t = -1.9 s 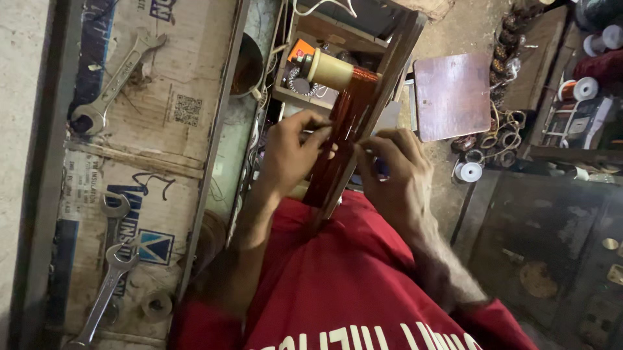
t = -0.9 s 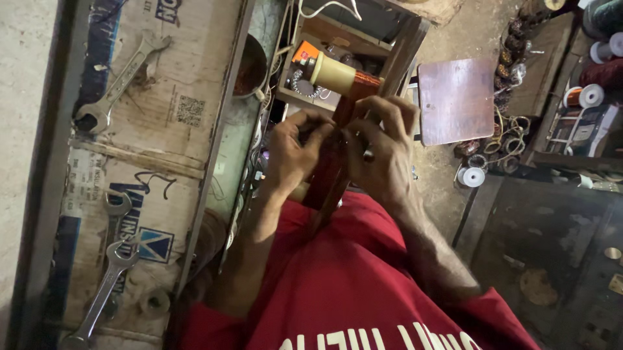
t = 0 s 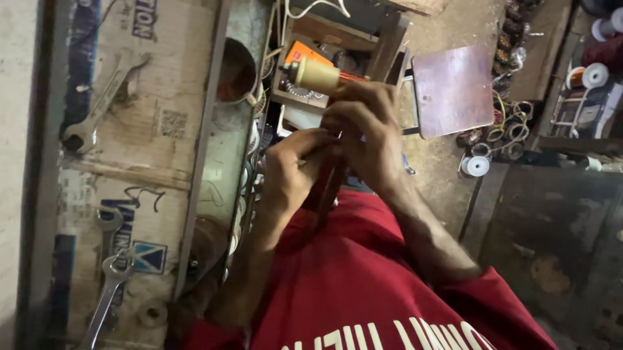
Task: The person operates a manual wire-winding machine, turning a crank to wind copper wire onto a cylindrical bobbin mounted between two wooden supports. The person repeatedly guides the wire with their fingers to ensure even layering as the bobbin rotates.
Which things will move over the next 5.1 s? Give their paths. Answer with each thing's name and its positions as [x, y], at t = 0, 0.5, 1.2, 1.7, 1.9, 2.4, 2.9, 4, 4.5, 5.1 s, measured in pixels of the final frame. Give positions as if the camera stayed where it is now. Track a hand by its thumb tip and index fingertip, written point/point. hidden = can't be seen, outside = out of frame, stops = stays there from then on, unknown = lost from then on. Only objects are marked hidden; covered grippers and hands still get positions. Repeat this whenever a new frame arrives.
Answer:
wooden winding frame with bobbins and copper coil: [341, 131] [339, 134] [336, 143] [341, 142] [332, 154] [352, 115] [343, 118] [341, 101] [332, 131] [343, 105]
black crank handle of blue winder: hidden hidden hidden hidden hidden [389, 185] [399, 176] [407, 162] [416, 186] [390, 177]
left hand: [331, 149]/[330, 137] [332, 145]/[330, 135] [303, 204]/[305, 195] [309, 214]/[313, 208] [311, 227]/[305, 217] [270, 260]/[276, 258] [272, 267]/[280, 264] [276, 253]/[280, 265] [279, 250]/[285, 257] [275, 249]/[282, 260]
right hand: [332, 121]/[332, 111] [348, 142]/[349, 131] [336, 79]/[337, 75] [345, 71]/[345, 75] [348, 87]/[337, 74] [384, 186]/[402, 159] [372, 199]/[396, 175] [382, 144]/[384, 137] [467, 147]/[471, 140] [390, 176]/[388, 181]

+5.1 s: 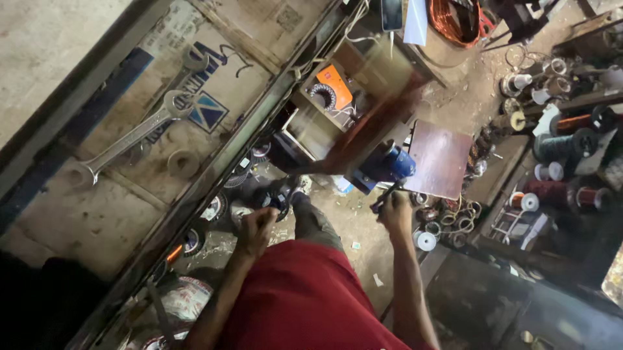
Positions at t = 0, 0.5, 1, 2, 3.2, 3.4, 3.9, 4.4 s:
wooden winding frame with bobbins and copper coil: [375, 122] [371, 134] [359, 128] [367, 135] [357, 139] [356, 138] [368, 132] [358, 137]
black crank handle of blue winder: [387, 194] [429, 173] [390, 200] [415, 203] [415, 176] [401, 183] [429, 186] [389, 200]
left hand: [272, 211]/[271, 227] [276, 209]/[272, 224] [272, 208]/[267, 225] [276, 205]/[275, 216] [276, 206]/[274, 215] [275, 206]/[271, 220] [277, 202]/[272, 214] [278, 202]/[270, 214]
right hand: [389, 192]/[384, 197] [473, 144]/[459, 151] [402, 198]/[405, 193] [458, 189]/[462, 185] [444, 146]/[439, 146] [398, 171]/[405, 165] [479, 161]/[483, 160] [403, 187]/[409, 181]

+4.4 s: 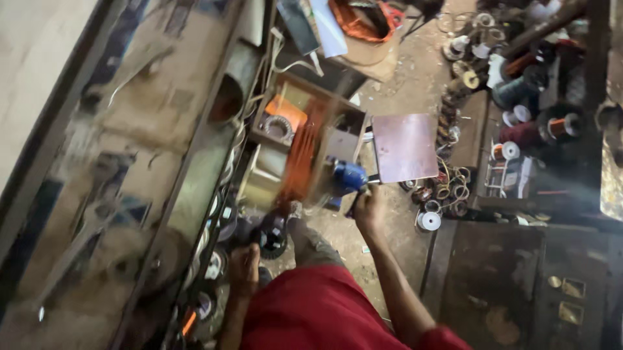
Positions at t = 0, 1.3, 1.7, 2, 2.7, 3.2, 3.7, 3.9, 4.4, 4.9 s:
wooden winding frame with bobbins and copper coil: [304, 156] [303, 154] [288, 169] [303, 165] [292, 157] [298, 165] [307, 144] [304, 162] [308, 154] [303, 150]
black crank handle of blue winder: [356, 202] [387, 175] [359, 194] [374, 206] [355, 206] [375, 175] [362, 205] [374, 188] [370, 183] [383, 173]
left hand: [256, 244]/[255, 258] [255, 245]/[256, 247] [250, 254]/[252, 270] [253, 251]/[253, 265] [250, 249]/[251, 262] [254, 253]/[253, 268] [261, 243]/[262, 250] [259, 241]/[262, 254] stops
right hand: [365, 185]/[367, 178] [413, 136]/[420, 131] [363, 175]/[370, 167] [406, 189]/[412, 183] [365, 192]/[369, 187] [404, 124]/[410, 122] [370, 198]/[373, 191] [413, 146]/[416, 146] [356, 181]/[369, 164] [412, 139]/[414, 138]

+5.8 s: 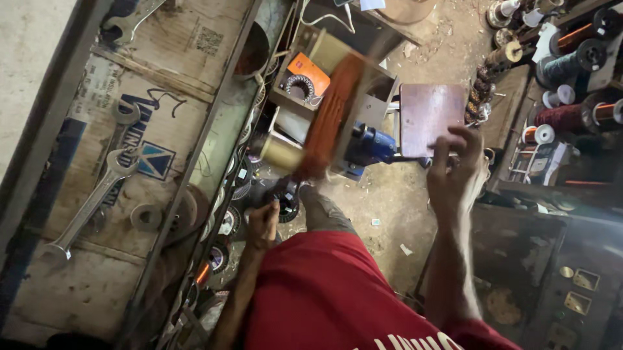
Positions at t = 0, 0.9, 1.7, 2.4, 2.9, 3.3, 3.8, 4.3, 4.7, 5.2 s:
wooden winding frame with bobbins and copper coil: [331, 119] [336, 124] [332, 119] [338, 111] [322, 131] [334, 115] [341, 121] stops
left hand: [276, 204]/[275, 220] [277, 203]/[276, 218] [278, 199]/[277, 219] [286, 174]/[283, 189] [283, 190]/[280, 184] [262, 144]/[263, 137] [264, 67]/[257, 63] [268, 72]/[263, 68] [268, 72]/[264, 69] [293, 64]/[292, 60]
right hand: [439, 140]/[451, 129] [358, 135]/[364, 128] [353, 131]/[366, 125] [342, 132]/[360, 129] [346, 138]/[362, 124] [350, 135]/[362, 124] [345, 56]/[343, 55] [284, 52]/[282, 49] [289, 41]/[288, 31] [397, 67]/[395, 70]

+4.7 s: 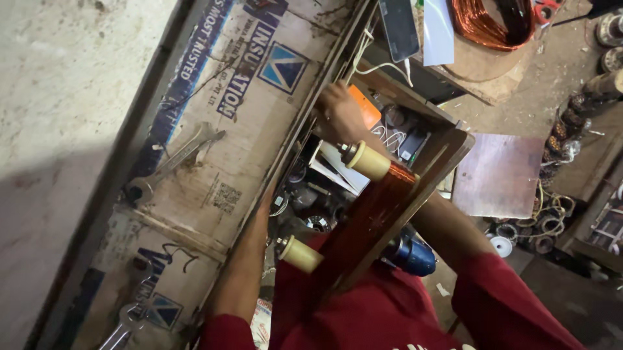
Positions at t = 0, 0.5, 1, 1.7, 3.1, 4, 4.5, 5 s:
wooden winding frame with bobbins and copper coil: [370, 222] [370, 222] [376, 228] [379, 234] [377, 234] [369, 239] [379, 222] [382, 218]
left hand: [294, 140]/[290, 133] [317, 169]/[317, 159] [375, 237]/[372, 208] [359, 224]/[369, 208] [354, 225]/[356, 219] [349, 247]/[346, 239] [370, 247]/[374, 242] [368, 269]/[367, 264]
right hand: [318, 113]/[317, 104] [442, 164]/[440, 162] [466, 247]/[469, 248] [430, 257]/[435, 259] [382, 250]/[386, 248] [374, 242]/[373, 226] [390, 251]/[388, 240] [387, 273]/[389, 263]

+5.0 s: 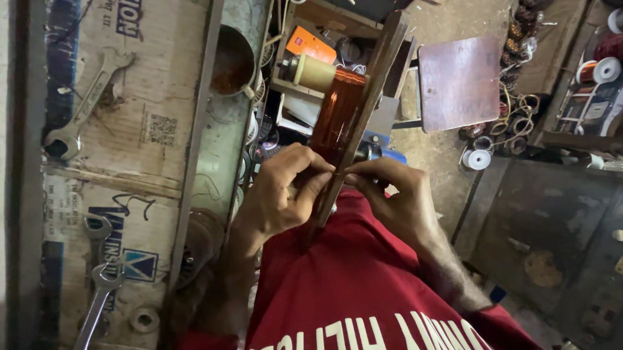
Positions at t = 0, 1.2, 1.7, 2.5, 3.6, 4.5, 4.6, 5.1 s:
wooden winding frame with bobbins and copper coil: [341, 131] [330, 142] [321, 147] [324, 144] [321, 144] [324, 148] [323, 147] [311, 159]
left hand: [326, 176]/[324, 171] [322, 138]/[316, 102] [309, 134]/[319, 128] [302, 126]/[310, 124] [304, 136]/[312, 127] [313, 138]/[309, 132] [317, 146]/[316, 135] [270, 184]/[241, 153]
right hand: [352, 180]/[351, 169] [375, 163]/[382, 163] [327, 152]/[335, 147] [333, 140]/[332, 128] [323, 130]/[324, 102] [329, 150]/[328, 132] [333, 153]/[334, 139] [316, 88]/[311, 62]

